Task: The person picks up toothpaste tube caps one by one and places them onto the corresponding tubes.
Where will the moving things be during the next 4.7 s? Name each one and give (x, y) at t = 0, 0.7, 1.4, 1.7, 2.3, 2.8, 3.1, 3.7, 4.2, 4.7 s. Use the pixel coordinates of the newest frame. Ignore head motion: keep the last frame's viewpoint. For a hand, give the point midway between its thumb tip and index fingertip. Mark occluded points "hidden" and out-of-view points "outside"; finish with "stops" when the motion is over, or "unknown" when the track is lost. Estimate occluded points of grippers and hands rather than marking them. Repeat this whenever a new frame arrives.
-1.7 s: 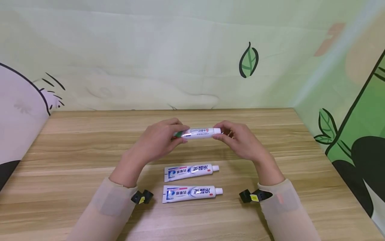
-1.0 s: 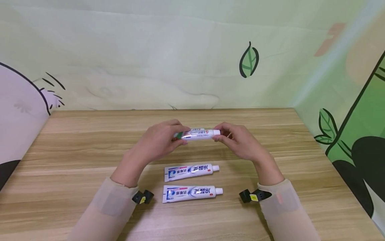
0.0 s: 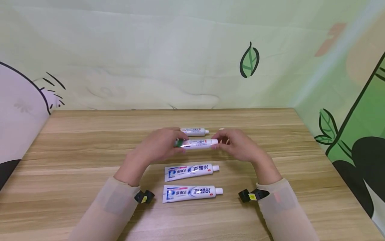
green and white toothpaste tube: (192, 144) (192, 150) (191, 153) stops
left hand: (186, 145) (186, 149) (185, 152) (186, 152) (185, 153) (185, 153) (186, 153) (185, 151) (178, 136) (178, 131)
right hand: (208, 144) (207, 149) (207, 151) (207, 151) (208, 152) (208, 152) (208, 152) (208, 151) (215, 142) (220, 131)

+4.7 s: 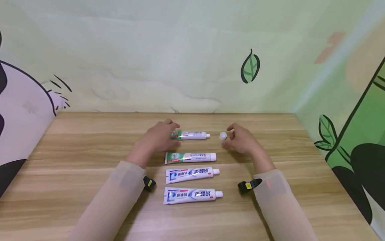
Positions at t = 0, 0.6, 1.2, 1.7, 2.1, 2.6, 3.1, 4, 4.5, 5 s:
green and white toothpaste tube: (188, 135) (187, 136) (188, 138) (190, 131) (191, 128) (193, 122) stops
white toothpaste cap: (223, 135) (222, 135) (221, 137) (220, 131) (223, 126) (224, 120) (222, 120) (219, 123) stops
left hand: (179, 134) (181, 135) (180, 136) (182, 130) (183, 127) (183, 122) stops
right hand: (220, 135) (215, 136) (215, 136) (213, 129) (216, 125) (218, 120) (218, 120) (215, 123) stops

